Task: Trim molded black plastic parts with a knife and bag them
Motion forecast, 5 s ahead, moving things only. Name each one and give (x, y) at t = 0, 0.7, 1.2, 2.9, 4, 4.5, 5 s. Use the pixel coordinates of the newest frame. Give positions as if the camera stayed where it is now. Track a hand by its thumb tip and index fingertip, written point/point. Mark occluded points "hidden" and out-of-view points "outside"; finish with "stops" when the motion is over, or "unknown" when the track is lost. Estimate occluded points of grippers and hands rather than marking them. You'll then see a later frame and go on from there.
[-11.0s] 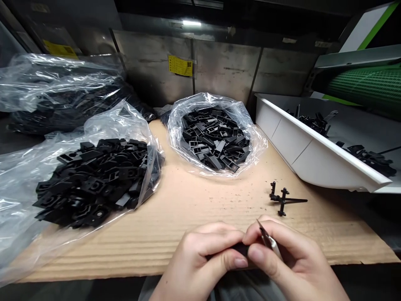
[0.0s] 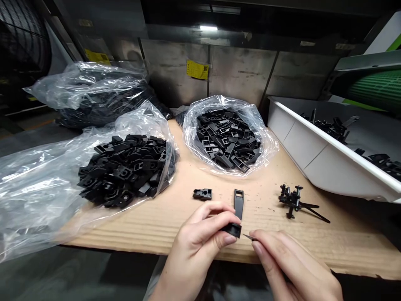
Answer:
craft knife: (251, 238) (246, 241) (265, 278) (258, 242) (285, 232) hidden hidden
black plastic latch housing: (232, 230) (233, 234) (236, 240) (238, 240) (241, 245) hidden hidden
black plastic latch housing: (202, 194) (202, 194) (202, 194) (202, 194) (202, 194) (202, 194) (239, 227)
left hand: (234, 231)/(245, 228) (232, 235)/(249, 232) (234, 239)/(252, 239) (224, 238)/(244, 231) (237, 253)/(248, 231) (173, 169)/(174, 153) (236, 236)/(248, 220)
right hand: (261, 250)/(250, 241) (252, 254)/(241, 249) (267, 282)/(256, 288) (264, 248)/(259, 261) (263, 231)/(261, 237) unknown

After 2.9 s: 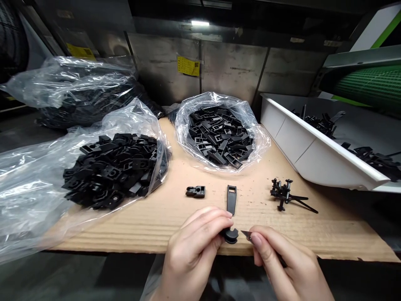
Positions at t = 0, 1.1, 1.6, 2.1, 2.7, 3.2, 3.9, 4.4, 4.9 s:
craft knife: (249, 236) (274, 224) hidden hidden (246, 228) (258, 231) (264, 218) (265, 233) (257, 235)
black plastic latch housing: (195, 191) (195, 191) (195, 191) (232, 223) (233, 226) (230, 219) (232, 226) (231, 227) (227, 225)
left hand: (216, 234)/(235, 225) (228, 248)/(239, 225) (163, 168)/(164, 152) (227, 231)/(239, 215) (226, 232)/(241, 213) (226, 229)/(239, 211) (229, 238)/(243, 221) (228, 238)/(235, 219) (230, 229)/(238, 219)
right hand: (255, 241)/(250, 254) (253, 224)/(251, 231) unknown

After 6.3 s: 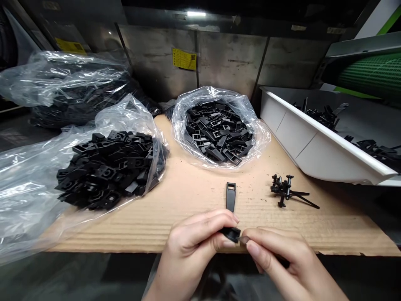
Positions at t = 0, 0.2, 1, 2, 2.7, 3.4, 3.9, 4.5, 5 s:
craft knife: (245, 240) (254, 280) (247, 232) (250, 235) (255, 238) (267, 231) (274, 226) (268, 226) (251, 223)
black plastic lever part: (231, 196) (231, 196) (231, 196) (231, 196) (231, 196) (231, 196) (228, 212) (231, 220) (235, 218)
left hand: (229, 235)/(244, 229) (230, 237)/(244, 230) (232, 233)/(245, 228) (221, 239)/(241, 231) (233, 244)/(247, 229) (225, 194)/(225, 192) (227, 216)/(231, 185) (228, 223)/(239, 222) (230, 224)/(238, 223)
right hand: (248, 245)/(242, 261) (256, 275)/(248, 288) (254, 245)/(242, 227) (257, 242)/(251, 253) (249, 243)/(247, 242) unknown

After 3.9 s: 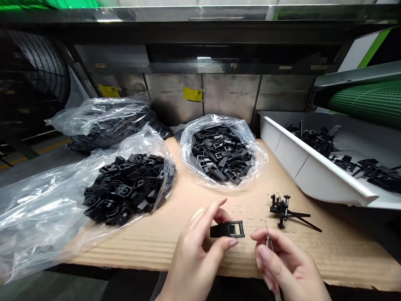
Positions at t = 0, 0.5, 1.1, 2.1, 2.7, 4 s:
craft knife: (270, 246) (265, 246) (252, 244) (257, 222) (252, 236) (245, 242)
black plastic lever part: (227, 230) (230, 238) (235, 237) (236, 240) (236, 239) (221, 237)
left hand: (226, 235)/(229, 203) (228, 242)/(238, 241) (230, 244)/(239, 243) (230, 245)/(238, 245) (230, 245)/(238, 245) (217, 231)/(218, 236)
right hand: (251, 242)/(246, 240) (257, 250)/(250, 230) (262, 252)/(255, 259) (261, 230)/(258, 236) (261, 246)/(255, 249) (260, 257)/(242, 238)

